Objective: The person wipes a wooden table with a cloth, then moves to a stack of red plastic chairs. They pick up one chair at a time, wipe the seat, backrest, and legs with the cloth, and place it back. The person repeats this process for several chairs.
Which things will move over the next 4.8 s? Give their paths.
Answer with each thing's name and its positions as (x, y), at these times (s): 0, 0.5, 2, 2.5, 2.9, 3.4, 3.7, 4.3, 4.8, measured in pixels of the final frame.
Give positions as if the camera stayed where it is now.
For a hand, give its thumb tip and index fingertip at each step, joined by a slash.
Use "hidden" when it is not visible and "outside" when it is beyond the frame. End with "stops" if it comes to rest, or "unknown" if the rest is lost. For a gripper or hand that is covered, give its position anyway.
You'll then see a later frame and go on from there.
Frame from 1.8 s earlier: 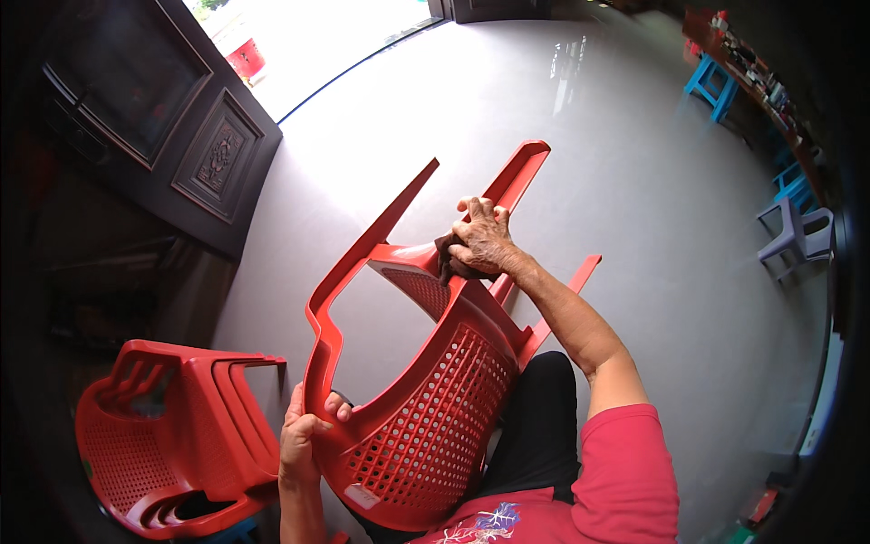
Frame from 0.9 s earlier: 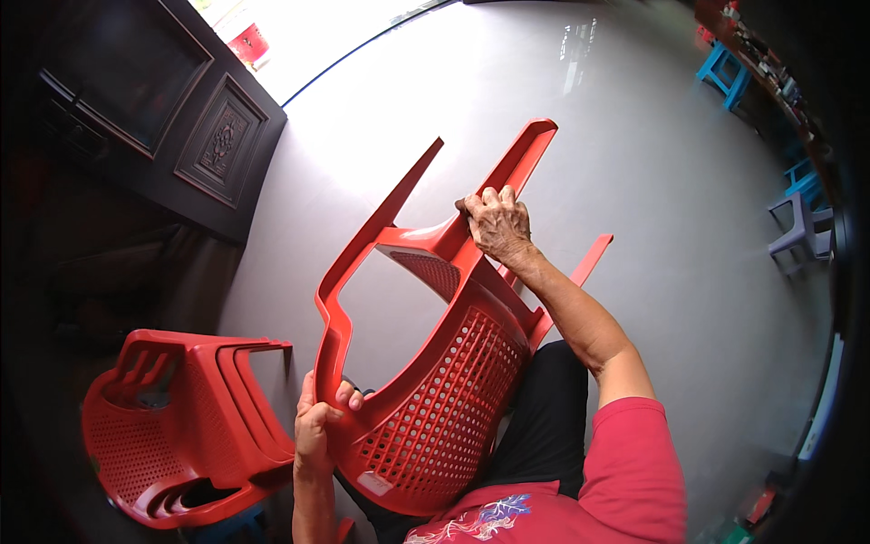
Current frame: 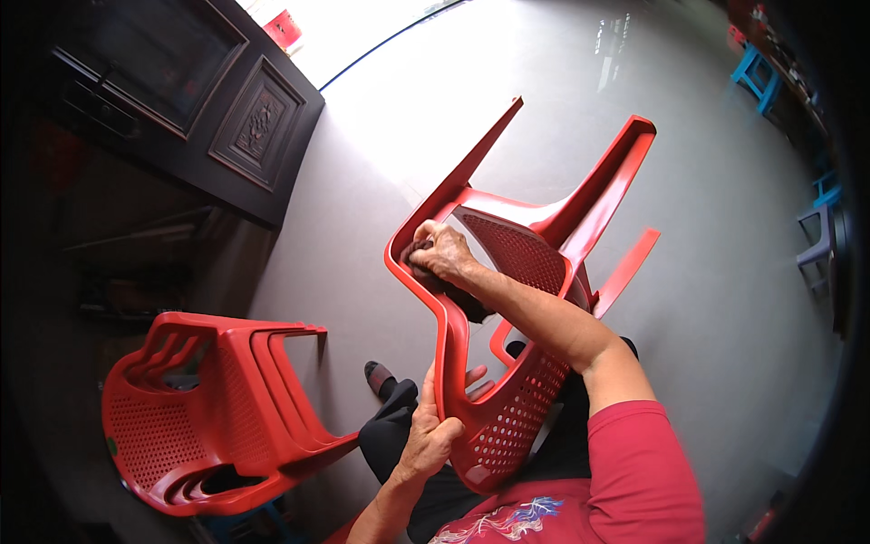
red plastic armchair: (523, 265) (527, 275) (539, 282) (530, 278) (533, 277) (505, 267) (527, 269) (536, 284) (552, 297)
dark brown cloth: (438, 279) (437, 300) (582, 304) (552, 245) (514, 182) (465, 182) (425, 264) (515, 210) (587, 289)
left hand: (459, 430)/(448, 352) (454, 428)/(440, 354) (443, 386)/(439, 361) (456, 373)/(467, 360) (463, 384)/(447, 353) (475, 395)/(460, 359) (473, 393)/(456, 358) (490, 386)/(475, 347) (488, 388)/(486, 380)
right hand: (418, 256)/(421, 246) (411, 283)/(422, 295) (575, 289)/(574, 295) (556, 264)/(560, 245) (509, 166)/(505, 164) (469, 202)/(465, 188) (421, 272)/(408, 270) (520, 227)/(525, 216) (592, 286)/(597, 267)

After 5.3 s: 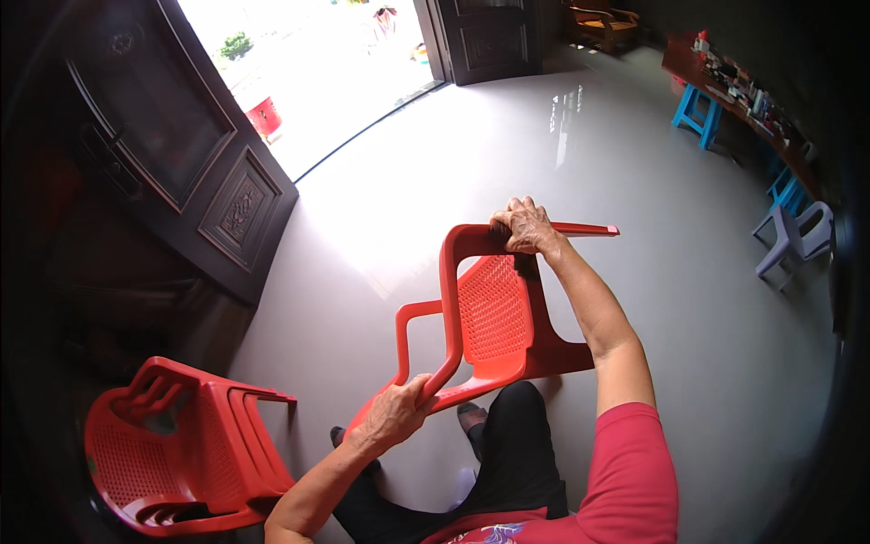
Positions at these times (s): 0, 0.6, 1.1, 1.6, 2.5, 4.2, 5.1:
red plastic armchair: (492, 326) (485, 262) (536, 269) (526, 270) (542, 278) (432, 473) (432, 473)
dark brown cloth: (514, 248) (586, 252) (614, 368) (546, 382) (653, 323) (259, 365) (185, 370)
red plastic armchair with green sticker: (177, 449) (177, 449) (177, 449) (177, 449) (177, 449) (168, 469) (179, 465)
left hand: (436, 398)/(433, 378) (435, 296)/(434, 289) (499, 303)/(495, 297) (445, 298)/(434, 253) (473, 329)/(458, 300) (197, 515)/(192, 520) (198, 539)/(185, 531)
right hand: (514, 241)/(495, 221) (595, 222)/(600, 220) (624, 353)/(630, 341) (534, 383)/(547, 359) (658, 296)/(670, 283) (239, 355)/(236, 338) (164, 366)/(162, 349)

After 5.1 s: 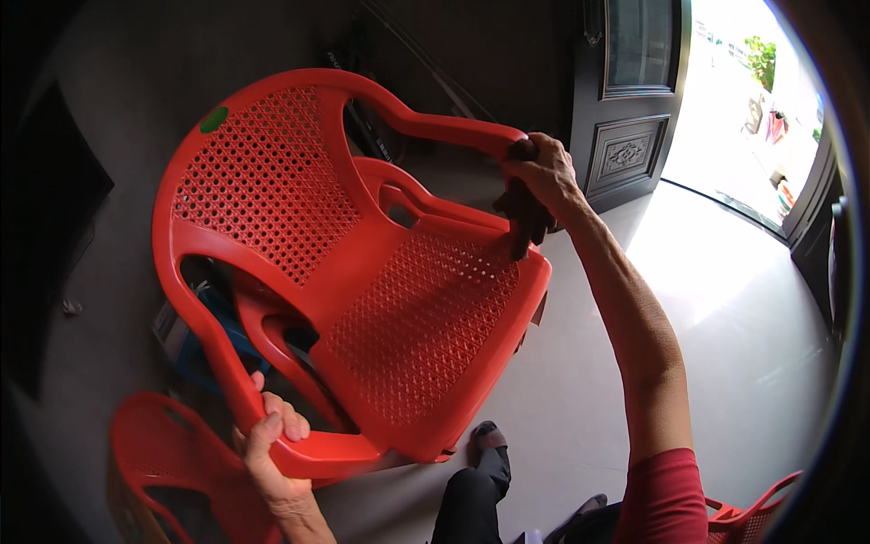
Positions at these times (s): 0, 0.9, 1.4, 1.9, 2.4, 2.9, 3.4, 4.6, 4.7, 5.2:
dark brown cloth: (526, 201) (630, 340) (622, 342) (620, 358) (618, 375) (496, 354) (463, 406) (411, 434) (422, 413) (479, 344)
red plastic armchair with green sticker: (360, 272) (391, 394) (331, 342) (336, 283) (347, 286) (316, 297) (393, 291) (390, 281) (396, 281) (384, 270)
left hand: (273, 418)/(259, 374) (216, 410)/(235, 369) (269, 388)/(274, 346) (284, 420)/(283, 373) (280, 429)/(283, 385) (318, 358)/(318, 344) (315, 385)/(314, 380) (315, 389)/(311, 381) (317, 391)/(312, 384) (313, 401)/(308, 391)
right hand: (509, 166)/(519, 147) (644, 281)/(644, 269) (639, 290)/(641, 279) (631, 312)/(642, 299) (624, 342)/(649, 335) (471, 410)/(482, 388) (413, 419)/(432, 396) (376, 447)/(375, 425) (397, 417)/(396, 396) (480, 291)/(495, 280)

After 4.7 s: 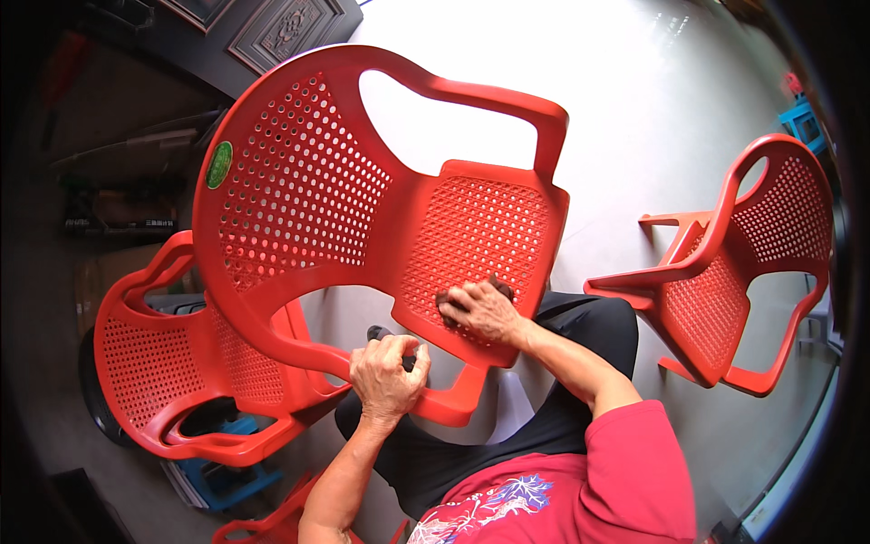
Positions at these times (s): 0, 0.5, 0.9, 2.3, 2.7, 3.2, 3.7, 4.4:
dark brown cloth: (473, 299) (461, 225) (444, 282) (499, 334) (507, 259) (455, 269) (516, 335) (417, 264)
left hand: (422, 348)/(413, 348) (428, 356)/(419, 354) (422, 346)/(413, 345) (408, 333)/(400, 338) (413, 341)/(407, 346) (422, 341)/(413, 344) (416, 335)/(405, 342) (410, 342)/(406, 347)
right hand: (461, 317)/(446, 306) (429, 190)/(434, 174) (416, 319)/(407, 308) (481, 361)/(478, 338) (496, 274)/(484, 257) (420, 290)/(421, 289) (517, 372)/(505, 366) (391, 294)/(378, 279)

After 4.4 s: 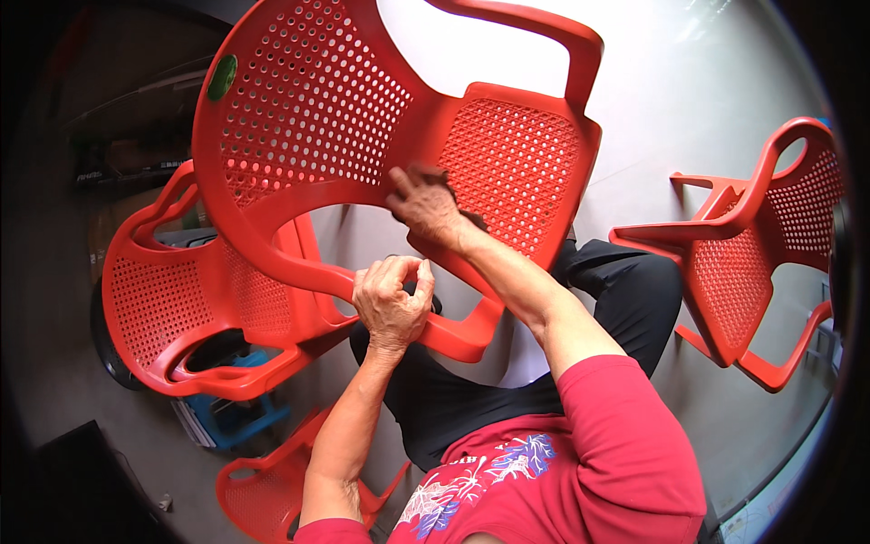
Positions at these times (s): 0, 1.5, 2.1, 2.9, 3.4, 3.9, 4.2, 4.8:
dark brown cloth: (438, 188) (486, 303) (425, 311) (483, 290) (448, 222) (428, 172) (448, 229) (439, 328)
red plastic armchair with green sticker: (424, 143) (426, 157) (432, 171) (424, 157) (427, 148) (423, 134) (419, 151) (399, 171)
left hand: (423, 265)/(418, 270) (421, 251)/(409, 260) (410, 244)/(414, 257) (433, 256)/(417, 267) (437, 268)/(426, 274) (437, 278)/(429, 280) (427, 262)/(416, 261) (227, 199)/(217, 174)
right hand: (408, 217)/(395, 202) (493, 304)/(481, 291) (428, 327)/(416, 299) (500, 303)/(490, 289) (444, 236)/(430, 222) (413, 181)/(410, 161) (448, 243)/(438, 229) (446, 351)/(423, 341)

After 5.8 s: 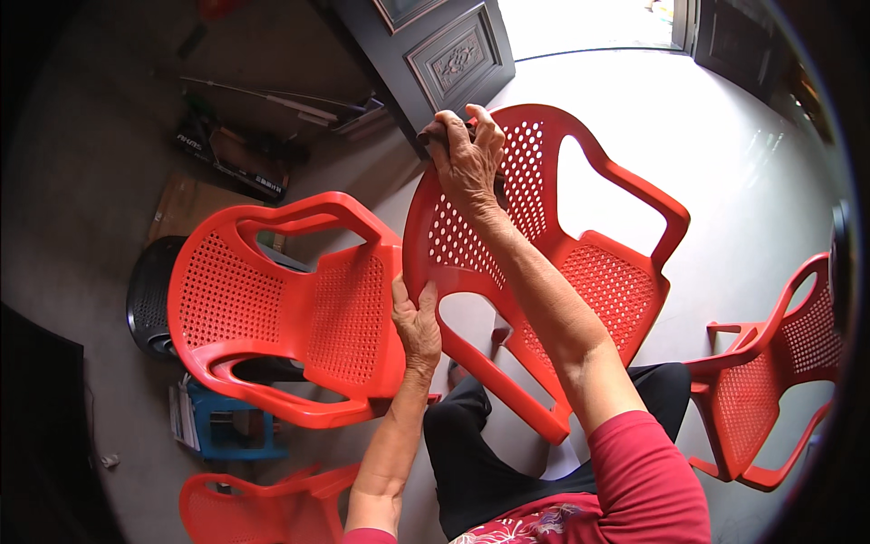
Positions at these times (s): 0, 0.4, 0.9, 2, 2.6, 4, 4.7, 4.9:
dark brown cloth: (449, 139) (429, 221) (508, 110) (516, 164) (506, 241) (499, 293) (458, 360) (487, 412)
red plastic armchair with green sticker: (551, 252) (551, 253) (536, 251) (551, 246) (543, 261) (550, 264) (541, 287) (546, 285)
left hand: (430, 279)/(420, 264) (432, 289)/(406, 277) (436, 298)/(411, 285) (419, 299)/(397, 287) (419, 292)/(403, 280) (420, 286)/(420, 276) (397, 280)/(432, 270) (388, 270)/(422, 258)
right hand: (431, 146)/(437, 122) (388, 255)/(369, 225) (494, 105)/(503, 85) (510, 176)/(535, 151) (494, 243)/(518, 235) (501, 289)/(512, 281) (470, 382)/(452, 360) (493, 433)/(476, 422)

